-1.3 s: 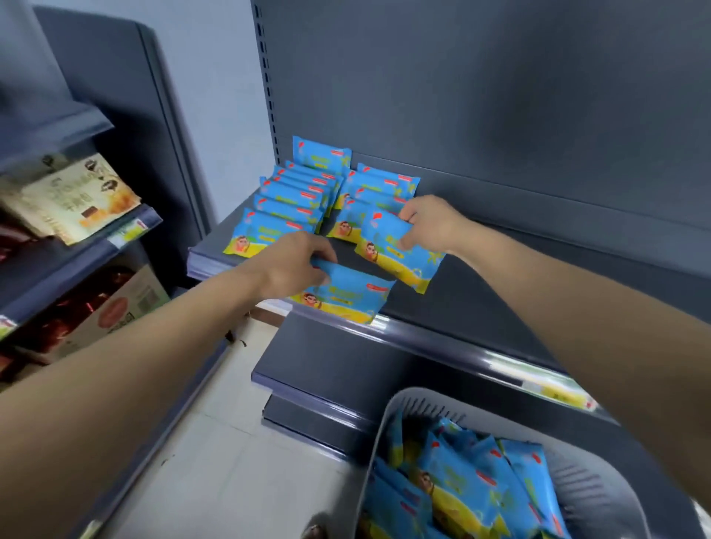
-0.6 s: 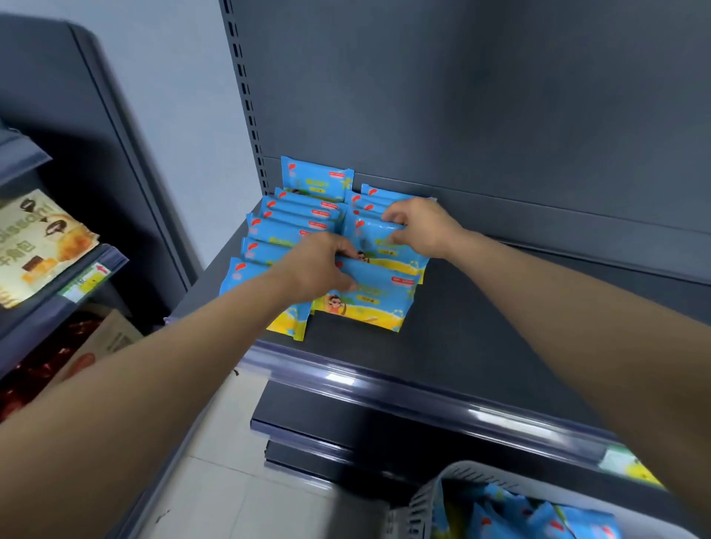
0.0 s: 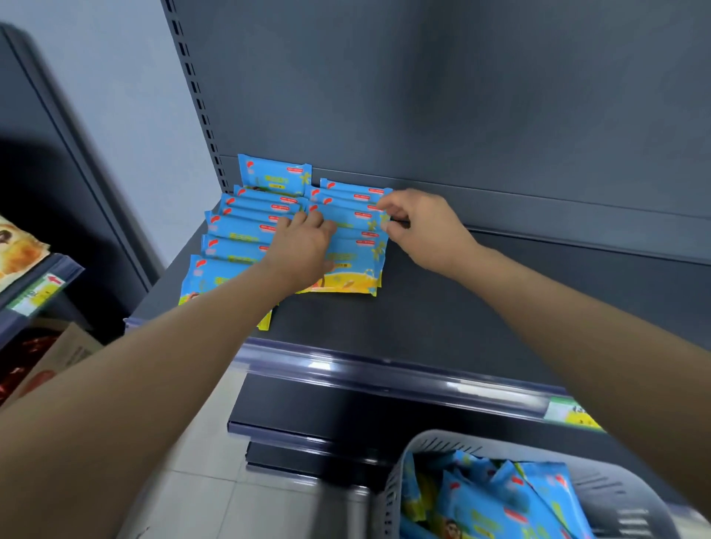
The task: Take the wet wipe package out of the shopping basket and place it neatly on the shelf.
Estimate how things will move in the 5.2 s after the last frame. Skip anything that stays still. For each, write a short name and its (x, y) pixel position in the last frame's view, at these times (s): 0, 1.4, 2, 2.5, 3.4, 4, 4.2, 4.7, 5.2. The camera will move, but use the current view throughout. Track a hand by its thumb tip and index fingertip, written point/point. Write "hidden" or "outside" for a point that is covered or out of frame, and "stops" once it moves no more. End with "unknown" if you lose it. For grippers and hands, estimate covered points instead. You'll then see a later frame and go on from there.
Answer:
blue wet wipe pack: (344, 267) (335, 244) stops
blue wet wipe pack: hidden outside outside outside (369, 306) (353, 249) (360, 267) stops
blue wet wipe pack: hidden outside outside outside (335, 364) (332, 294) (338, 287) (338, 301) (338, 301)
left hand: (335, 259)/(330, 223) outside outside outside (309, 333)/(318, 324) (327, 269)/(334, 270) (336, 271)/(348, 252) (369, 267)/(371, 227) (568, 317)/(587, 239)
right hand: (386, 221)/(377, 204) outside/(535, 525) outside/(524, 538) (567, 512)/(568, 497) (381, 301)/(378, 272) (370, 256)/(363, 232) (396, 247)/(387, 228) (430, 247)/(425, 219) (669, 292)/(696, 211)

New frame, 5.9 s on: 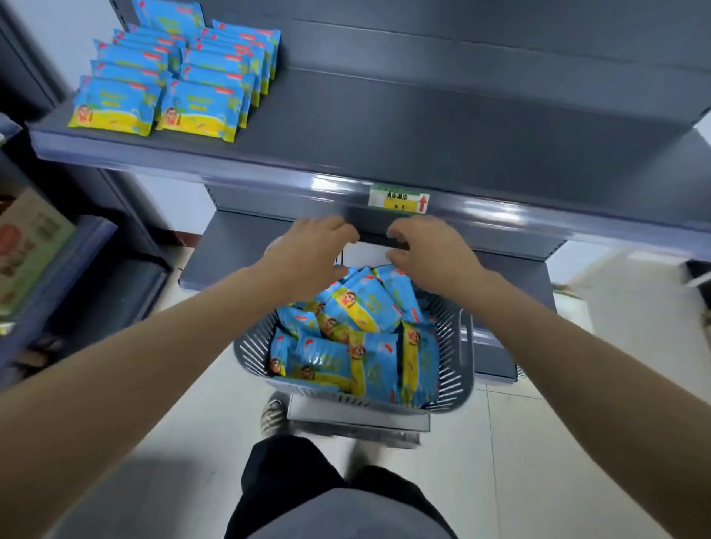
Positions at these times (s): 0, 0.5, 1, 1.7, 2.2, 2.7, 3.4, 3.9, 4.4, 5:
blue wet wipe pack: (364, 306) (353, 301) (350, 283) (334, 75) (322, 46) stops
blue wet wipe pack: (300, 320) (299, 325) (298, 329) (285, 151) (271, 65) (301, 64) (324, 53) (313, 80) stops
left hand: (348, 265)/(356, 232) (301, 314)/(308, 290) (287, 316)/(295, 307) (282, 131)/(286, 138) (273, 73)/(277, 58) (294, 54)/(304, 43) (306, 41)/(313, 17) (294, 12)/outside (328, 104)/(332, 56) (312, 331)/(315, 309)
right hand: (390, 249)/(392, 235) (369, 313)/(381, 281) (371, 283)/(371, 267) (350, 82)/(355, 63) (340, 40)/(329, 28) (353, 31)/(359, 27) (358, 30)/(363, 24) (338, 19)/outside (364, 90)/(370, 47) (376, 368)/(383, 337)

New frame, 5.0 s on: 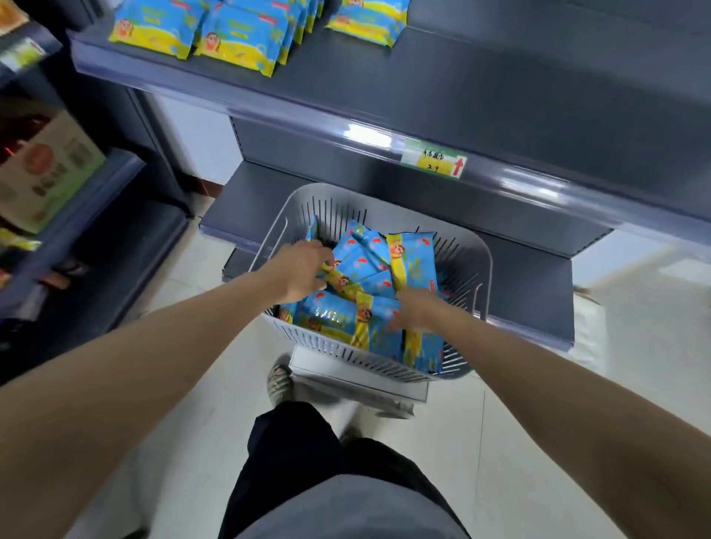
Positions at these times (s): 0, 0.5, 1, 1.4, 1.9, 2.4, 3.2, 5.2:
blue wet wipe pack: (379, 325) (393, 281) (420, 179) (402, 19) (369, 15) (366, 1) outside hidden
blue wet wipe pack: (325, 315) (337, 317) (338, 249) (307, 76) (325, 29) (345, 29) (355, 43) (355, 43)
blue wet wipe pack: (423, 347) (423, 347) (423, 347) (423, 347) hidden hidden hidden (420, 330)
left hand: (326, 281)/(331, 261) (315, 317)/(332, 294) (326, 239)/(333, 226) (293, 84)/(280, 64) (309, 25)/(309, 11) (332, 22)/(332, 4) outside (376, 290)/(379, 266)
right hand: (384, 328)/(395, 301) (400, 284)/(403, 268) (425, 151)/(420, 160) (409, 49)/(413, 21) (380, 20)/(388, 2) (382, 12)/outside outside (427, 334)/(435, 319)

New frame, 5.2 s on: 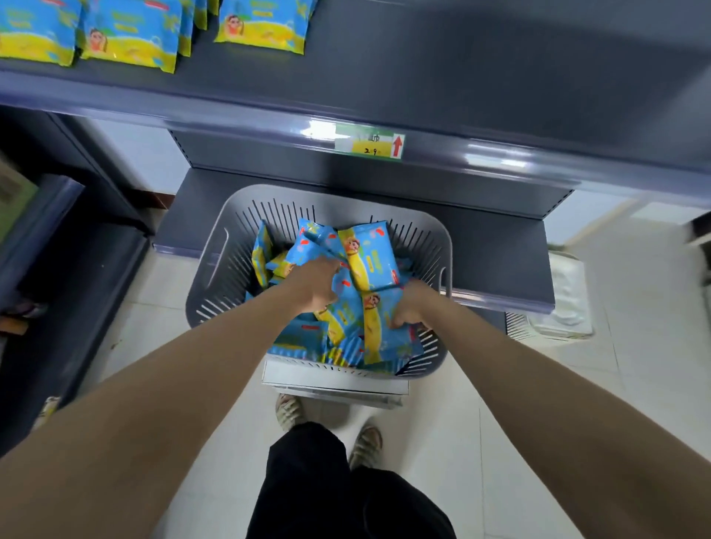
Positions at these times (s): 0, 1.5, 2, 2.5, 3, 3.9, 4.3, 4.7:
blue wet wipe pack: (389, 325) (258, 10) outside outside stops
blue wet wipe pack: (339, 306) (203, 33) (233, 23) (256, 18) (244, 35) stops
blue wet wipe pack: hidden hidden hidden hidden (317, 282) (317, 282) (319, 294) (325, 296)
left hand: (335, 291)/(336, 264) (173, 17)/outside (214, 10)/outside (230, 11)/outside outside (314, 196)/(311, 157) (303, 266)/(307, 238) (296, 285)/(320, 263)
right hand: (394, 330)/(403, 311) (266, 8)/outside outside outside outside (367, 191)/(370, 180) (385, 279)/(392, 272) (387, 254)/(389, 250)

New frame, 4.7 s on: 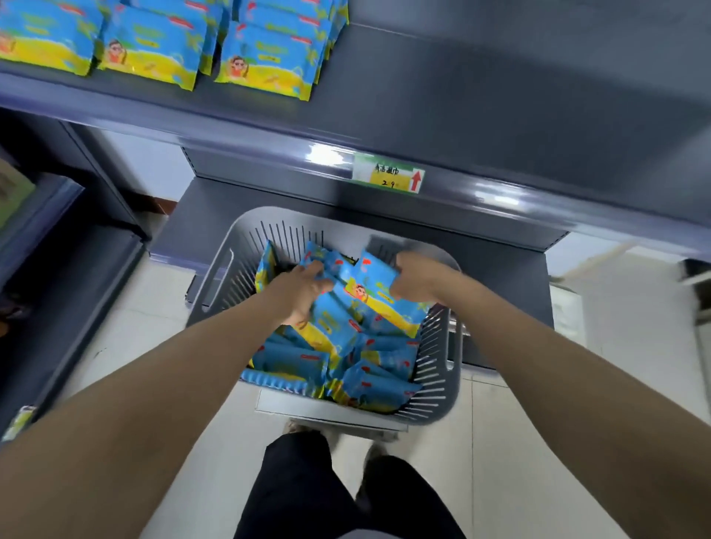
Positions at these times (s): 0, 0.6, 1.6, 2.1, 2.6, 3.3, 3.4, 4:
blue wet wipe pack: (386, 292) (350, 53) (271, 20) (275, 27) stops
blue wet wipe pack: (328, 322) (292, 221) (239, 55) (271, 71) (259, 62) stops
left hand: (300, 312)/(325, 289) (262, 198)/(282, 188) (213, 43)/(211, 30) (243, 46)/outside outside unknown
right hand: (397, 288)/(399, 282) (359, 37)/(354, 18) (298, 22)/(292, 8) outside outside outside outside (381, 287)/(383, 280)

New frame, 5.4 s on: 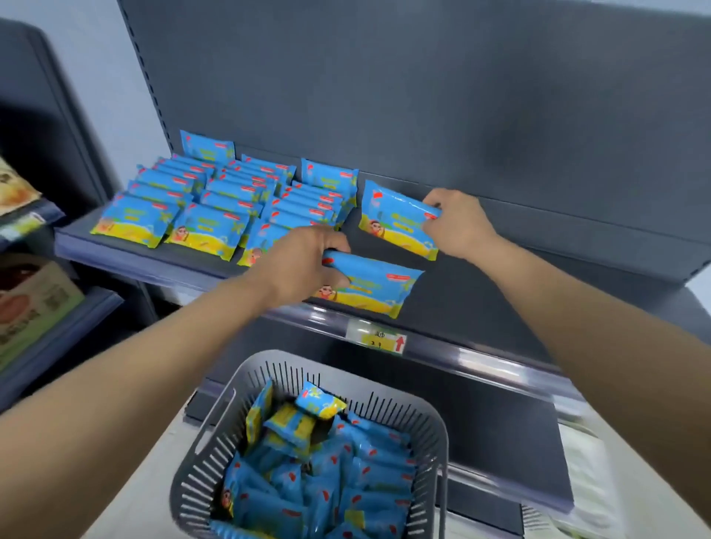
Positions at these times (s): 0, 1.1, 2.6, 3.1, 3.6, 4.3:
blue wet wipe pack: (399, 219) (399, 185) (389, 210) stops
blue wet wipe pack: (370, 284) (389, 211) (379, 226) stops
left hand: (344, 286)/(340, 269) (373, 198)/(377, 180) (313, 345)/(322, 309) (272, 442)/(281, 416) (266, 424)/(284, 405) (277, 391)/(283, 392)
right hand: (434, 220)/(422, 211) (428, 183)/(420, 178) (350, 337)/(356, 299) (337, 455)/(341, 429) (326, 422)/(329, 390) (339, 396)/(340, 394)

